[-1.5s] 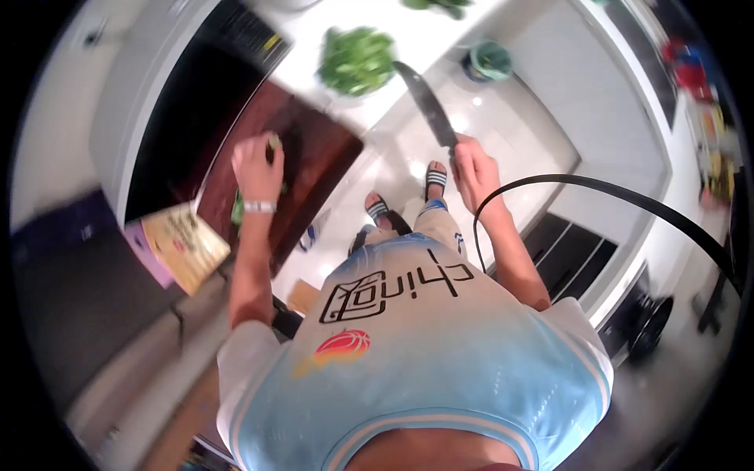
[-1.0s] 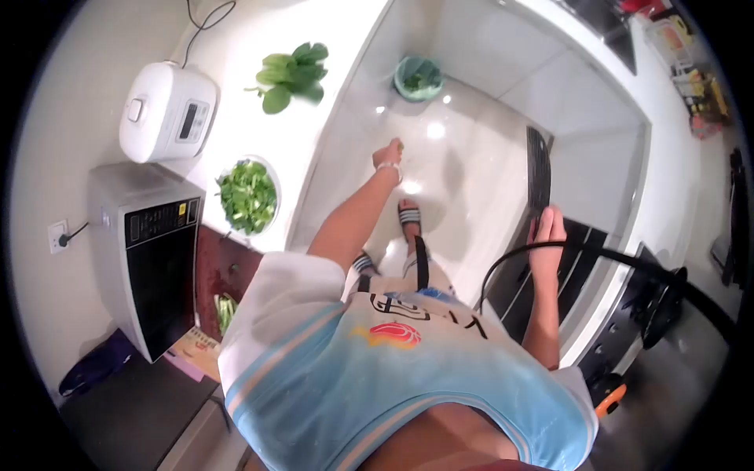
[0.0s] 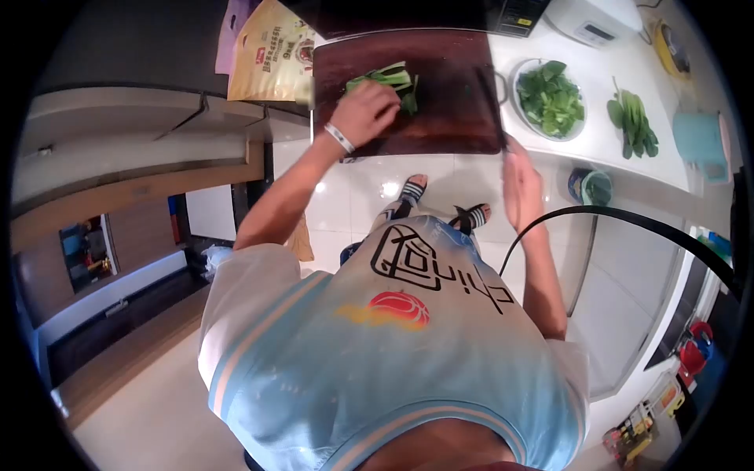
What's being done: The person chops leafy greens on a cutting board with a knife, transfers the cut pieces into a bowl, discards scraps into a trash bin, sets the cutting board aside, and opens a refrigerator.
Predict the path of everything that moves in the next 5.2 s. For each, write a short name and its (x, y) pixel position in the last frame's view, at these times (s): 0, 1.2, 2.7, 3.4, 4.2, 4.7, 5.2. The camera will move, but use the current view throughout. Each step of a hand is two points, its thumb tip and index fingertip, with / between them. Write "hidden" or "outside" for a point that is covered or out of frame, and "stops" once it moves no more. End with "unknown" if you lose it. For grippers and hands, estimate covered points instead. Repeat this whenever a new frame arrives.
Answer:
black cleaver: (491, 108) (440, 107) (390, 85) (383, 79) (371, 68) (362, 74) (368, 90)
bunch of leafy greens: (386, 85) (399, 83) (405, 89) (392, 86) (377, 84) (369, 84) (367, 84)
left hand: (394, 108)/(395, 100) (395, 99)/(392, 96) (388, 98)/(388, 79) (364, 103)/(361, 84) (363, 108)/(360, 88) (357, 112)/(352, 94) (358, 112)/(353, 93)
right hand: (510, 154)/(507, 142) (444, 137)/(446, 129) (399, 106)/(405, 102) (392, 102)/(397, 99) (384, 82)/(389, 92) (377, 83)/(382, 96) (377, 97)/(389, 109)

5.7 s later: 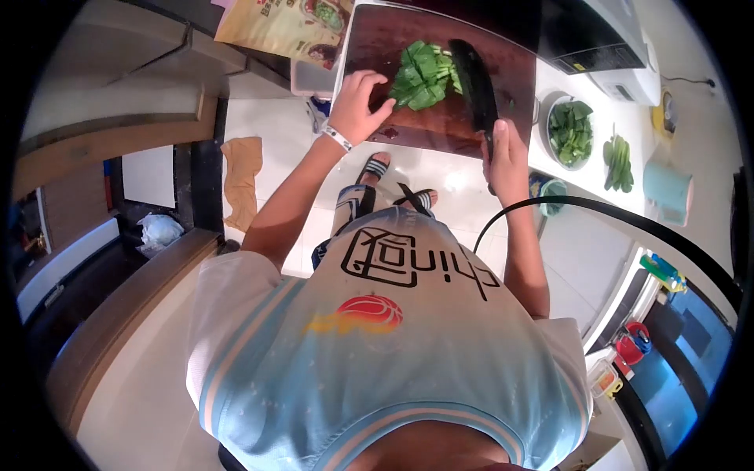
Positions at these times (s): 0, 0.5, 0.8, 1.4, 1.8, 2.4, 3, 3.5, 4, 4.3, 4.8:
black cleaver: (476, 92) (413, 83) (511, 95) (530, 136) (527, 125) (532, 131) (538, 140) (589, 196) (587, 305) (570, 326) (612, 300)
bunch of leafy greens: (424, 74) (424, 74) (424, 74) (447, 75) (456, 77) (454, 82) stops
pale green stem piece: hidden hidden hidden hidden hidden hidden (453, 62) (600, 170) (568, 246) (571, 214) hidden
left hand: (391, 102)/(382, 79) (390, 115)/(389, 98) (407, 113)/(388, 81) (433, 44)/(411, 29) (451, 63)/(455, 54) (459, 73)/(461, 67) (460, 69)/(459, 64) (590, 174)/(592, 170) (569, 245)/(566, 241) (572, 214)/(567, 207) (542, 277)/(538, 272)
right hand: (500, 120)/(486, 135) (434, 111)/(432, 117) (530, 123)/(508, 139) (547, 158)/(527, 167) (545, 148)/(527, 157) (547, 155)/(527, 163) (550, 164)/(530, 170) (592, 229)/(571, 230) (580, 322)/(572, 318) (565, 341)/(558, 334) (608, 320)/(593, 322)

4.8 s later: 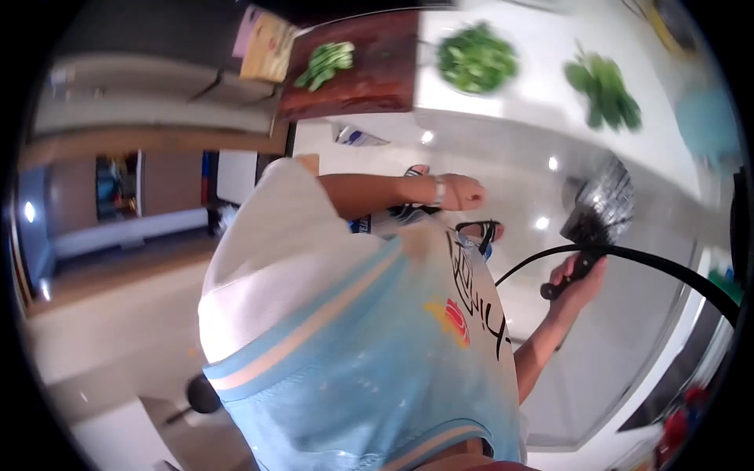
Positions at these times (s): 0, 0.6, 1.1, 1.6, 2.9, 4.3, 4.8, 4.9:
black cleaver: (601, 212) (437, 77) (363, 54) (512, 63) (677, 263) (414, 56) (337, 45) (333, 45)
bunch of leafy greens: (326, 64) (377, 70) (380, 53) (521, 49) hidden hidden hidden hidden
single green leaf with stem: (577, 74) (577, 74) (577, 74) (577, 74) (608, 104) (351, 75) (346, 73) (344, 73)
left hand: (478, 206)/(475, 203) (345, 66)/(327, 58) (362, 45)/(355, 33) (514, 36)/(515, 20) (617, 109)/(603, 88) (349, 81)/(340, 54) (334, 78)/(329, 64) (333, 75)/(329, 63)
right hand: (609, 258)/(575, 264) (456, 91)/(440, 111) (371, 65)/(362, 81) (521, 82)/(497, 92) (672, 304)/(647, 297) (436, 77)/(430, 99) (345, 53)/(360, 67) (342, 50)/(356, 66)

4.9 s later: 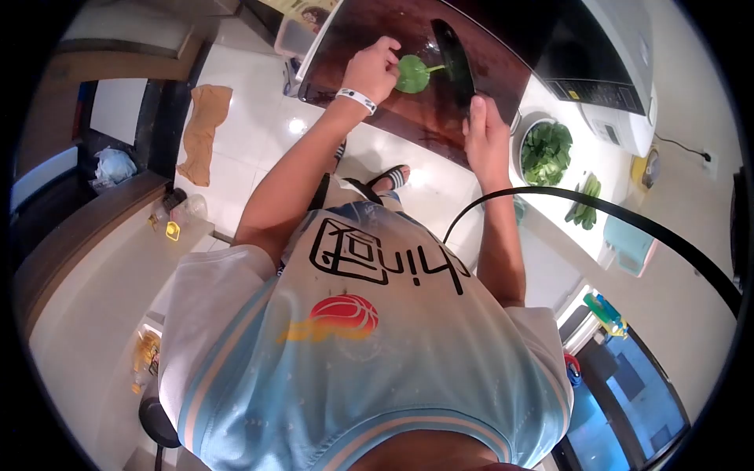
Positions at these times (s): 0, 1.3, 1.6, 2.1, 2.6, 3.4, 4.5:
black cleaver: (455, 66) (420, 68) (414, 74) (495, 77) (471, 72) (583, 187) (569, 301)
single green leaf with stem: (412, 74) (401, 71) (396, 72) (409, 69) (429, 64) (580, 168) hidden
left hand: (394, 66)/(394, 47) (386, 79)/(375, 55) (370, 72)/(363, 61) (392, 74)/(379, 63) (433, 79)/(407, 53) (563, 173)/(568, 146) (579, 187)/(577, 183)
right hand: (478, 98)/(467, 111) (449, 93)/(446, 107) (438, 100)/(435, 110) (516, 96)/(497, 114) (501, 87)/(483, 99) (587, 208)/(569, 212) (563, 317)/(551, 313)

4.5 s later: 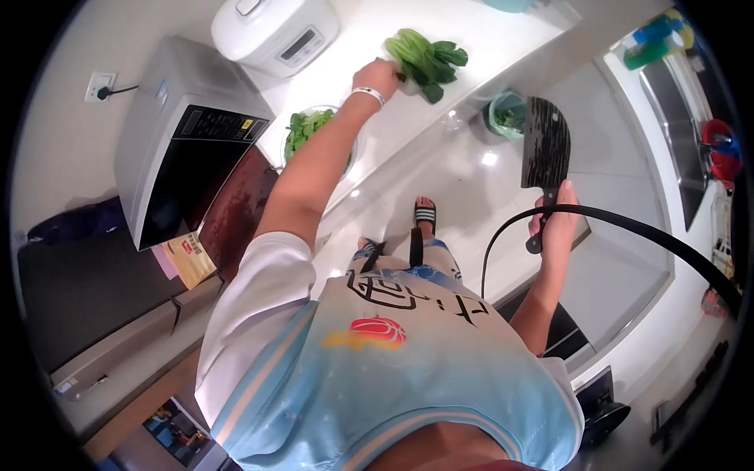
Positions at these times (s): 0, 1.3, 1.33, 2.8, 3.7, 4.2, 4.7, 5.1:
black cleaver: (547, 151) (603, 173) (602, 179) (551, 145) (252, 256) (219, 242) (215, 239) (212, 232)
head of bok choy: (422, 64) (422, 64) (422, 64) (326, 54) (230, 229) (236, 232) (230, 242) (230, 242)
left hand: (393, 75)/(392, 75) (517, 130)/(512, 127) (519, 126)/(514, 123) (323, 40)/(314, 46) (238, 231)/(226, 222) (243, 237)/(232, 224) (236, 242)/(229, 236) (238, 240)/(231, 235)
right hand: (568, 179)/(549, 197) (615, 199)/(599, 209) (613, 205)/(598, 215) (583, 197)/(564, 210) (273, 274)/(291, 283) (230, 251)/(245, 246) (223, 244)/(235, 239) (223, 241)/(235, 236)

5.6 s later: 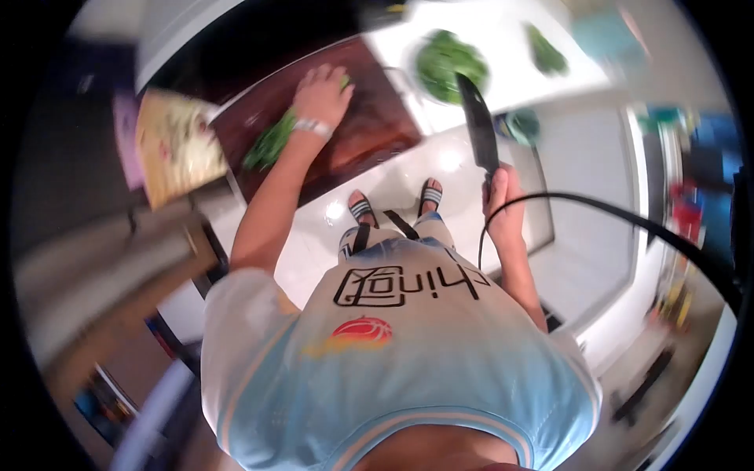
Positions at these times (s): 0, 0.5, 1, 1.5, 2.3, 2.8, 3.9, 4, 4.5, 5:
black cleaver: (478, 127) (637, 214) (643, 169) (489, 69) (386, 77) (370, 90) (358, 127) (361, 129) (367, 99) (444, 73)
head of bok choy: (271, 141) (271, 141) (271, 141) (346, 110) (384, 94) (373, 101) (365, 107) (365, 107) (365, 107) (397, 79)
left hand: (352, 85)/(342, 73) (537, 147)/(524, 152) (510, 157)/(503, 159) (382, 126)/(379, 117) (383, 110)/(377, 99) (370, 129)/(364, 121) (310, 134)/(306, 127) (314, 131)/(311, 125) (337, 140)/(322, 132) (392, 77)/(343, 72)
right hand: (502, 169)/(485, 169) (633, 239)/(622, 239) (643, 195)/(631, 193) (526, 90)/(508, 87) (420, 92)/(424, 103) (402, 101)/(411, 116) (385, 131)/(398, 143) (390, 134)/(401, 146) (404, 118)/(408, 114) (473, 74)/(468, 93)

